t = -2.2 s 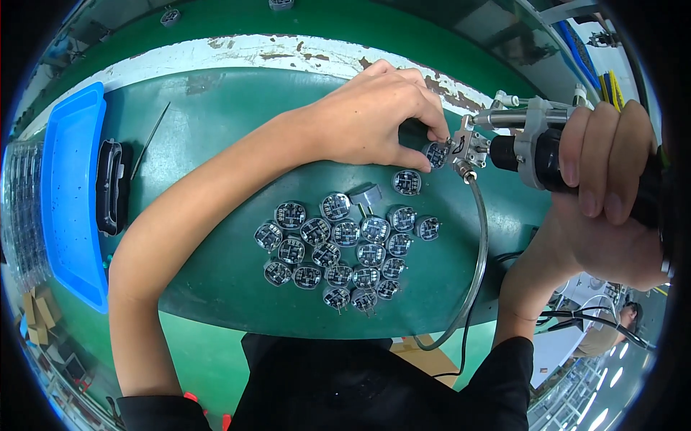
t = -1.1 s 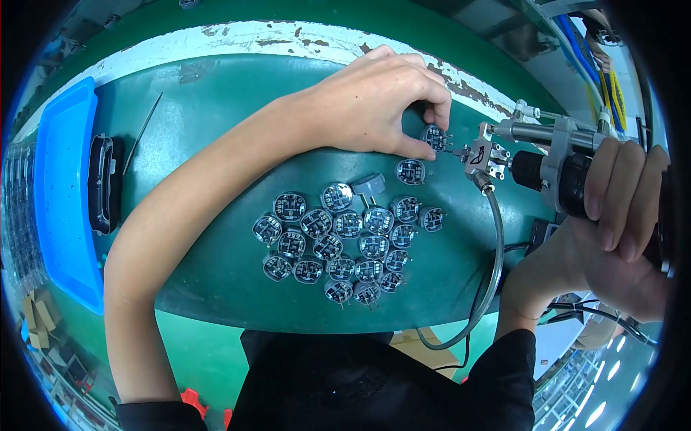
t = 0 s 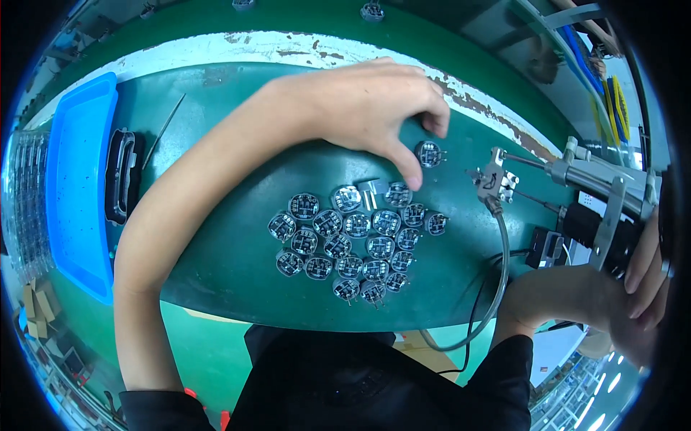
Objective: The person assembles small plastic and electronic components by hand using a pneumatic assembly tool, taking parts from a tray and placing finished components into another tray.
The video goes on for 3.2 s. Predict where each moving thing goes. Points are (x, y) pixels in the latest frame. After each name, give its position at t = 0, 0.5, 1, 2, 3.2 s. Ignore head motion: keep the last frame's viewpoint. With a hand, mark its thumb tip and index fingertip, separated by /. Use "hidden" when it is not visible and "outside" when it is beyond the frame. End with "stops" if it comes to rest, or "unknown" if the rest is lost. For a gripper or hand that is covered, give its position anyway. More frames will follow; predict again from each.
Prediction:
black pneumatic screwdriver: (610, 232) (621, 184) (611, 194) (615, 192) (629, 200)
round grey plug module: (373, 12) (377, 15) (445, 99) (401, 70) hidden
left hand: (414, 160)/(426, 119) (388, 25)/(361, 9) (433, 106)/(441, 93) (431, 52)/(425, 55) outside

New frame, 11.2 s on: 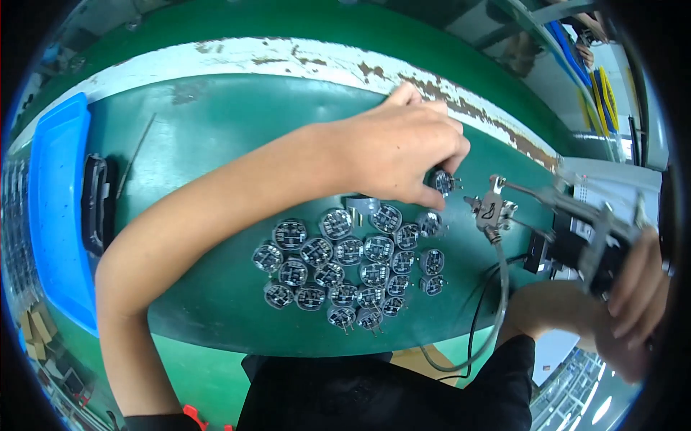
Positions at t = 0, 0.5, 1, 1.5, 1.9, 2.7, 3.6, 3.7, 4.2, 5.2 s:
black pneumatic screwdriver: (599, 253) (646, 270) (655, 290) (600, 241) (585, 228) (601, 264) (580, 229) (580, 228) (646, 288) hidden
round grey plug module: (443, 182) (450, 225) (450, 225) (450, 225) (450, 225) (450, 225) (450, 225) (450, 225) (450, 225) hidden
round grey plug module: hidden hidden (443, 89) (456, 191) (455, 192) (449, 178) (449, 180) (450, 181) (458, 180) (429, 209)
left hand: (433, 207)/(441, 172) (383, 7)/outside (433, 96)/(436, 76) (435, 202)/(452, 182) (435, 202)/(449, 180) (439, 193)/(444, 169) (437, 195)/(444, 171) (439, 196)/(445, 172) (444, 195)/(454, 172) (442, 209)/(434, 197)

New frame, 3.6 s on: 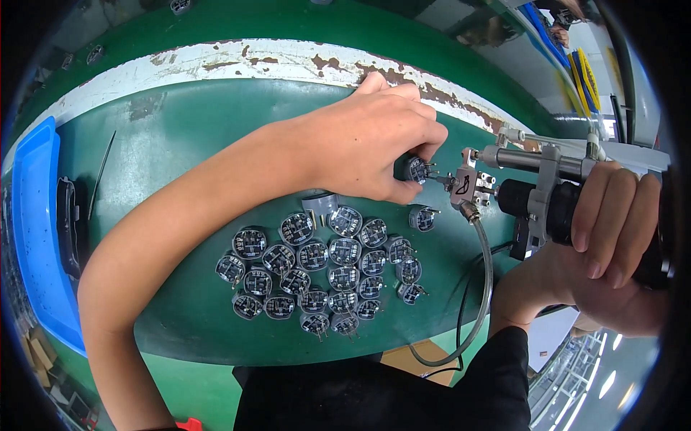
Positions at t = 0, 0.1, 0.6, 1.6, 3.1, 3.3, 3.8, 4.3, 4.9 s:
black pneumatic screwdriver: (567, 213) (567, 213) (647, 274) hidden hidden hidden (651, 223) (622, 193) (626, 187)
round grey plug module: (417, 169) (418, 171) (426, 168) (397, 203) hidden hidden hidden hidden hidden
round grey plug module: hidden hidden hidden hidden (465, 65) (476, 168) (436, 161) (428, 175) (416, 167)
left hand: (405, 186)/(410, 160) (407, 188)/(412, 162) (413, 187)/(421, 160) (411, 202)/(402, 190) (407, 70)/(404, 52) (398, 146)/(403, 124) (406, 163)/(417, 136) (402, 178)/(427, 139) (394, 169)/(404, 142)

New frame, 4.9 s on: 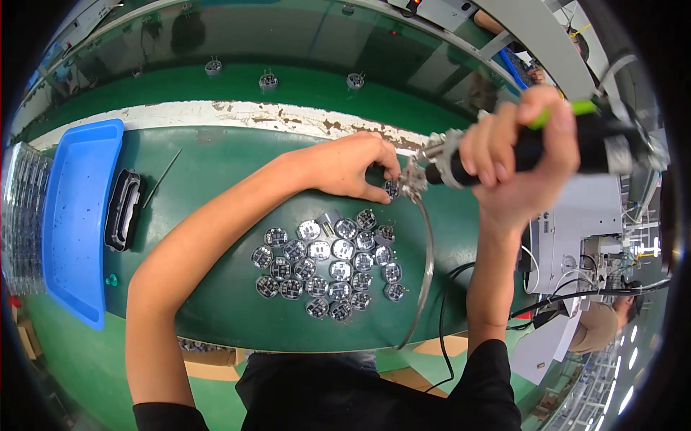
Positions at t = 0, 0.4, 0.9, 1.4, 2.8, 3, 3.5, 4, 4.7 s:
black pneumatic screwdriver: (507, 154) (520, 180) (542, 185) (564, 190) (502, 159) (496, 149) (497, 145) (510, 175) (499, 161)
round grey plug module: (392, 187) (393, 186) (392, 186) (384, 193) (384, 213) stops
round grey plug module: (355, 81) (355, 81) (355, 81) (355, 81) (408, 180) (411, 179) (410, 181) (405, 183) (403, 181)
right hand: (581, 115)/(536, 115) (606, 154)/(561, 136) unknown

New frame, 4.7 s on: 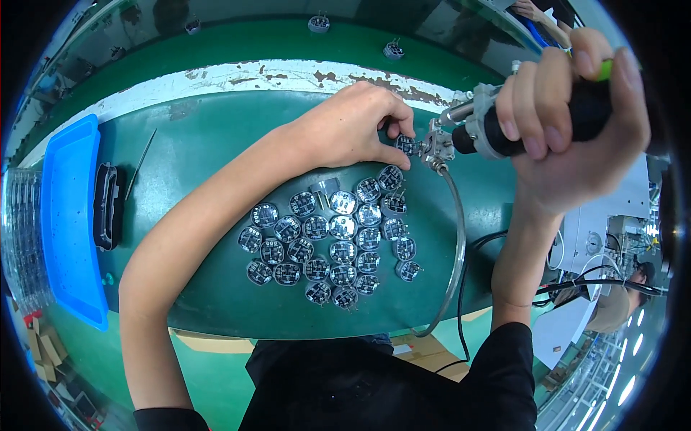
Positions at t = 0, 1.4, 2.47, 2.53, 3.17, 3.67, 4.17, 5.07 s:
black pneumatic screwdriver: (534, 119) (624, 187) (611, 172) (610, 168) (582, 135) (593, 134) (609, 155) (642, 217)
pile of grey plug modules: (329, 241) (226, 237) (190, 257) (183, 267) hidden hidden hidden hidden
open cardboard box of grey parts: (214, 343) (214, 343) (214, 343) (214, 343) (214, 343) (197, 291) (196, 290) (215, 364)
left hand: (401, 163)/(399, 135) (314, 229)/(297, 174) (254, 243)/(202, 190) (246, 251)/(196, 204) (168, 331)/(155, 320) (242, 311)/(235, 303) (257, 321)/(258, 318) (319, 207)/(305, 167)

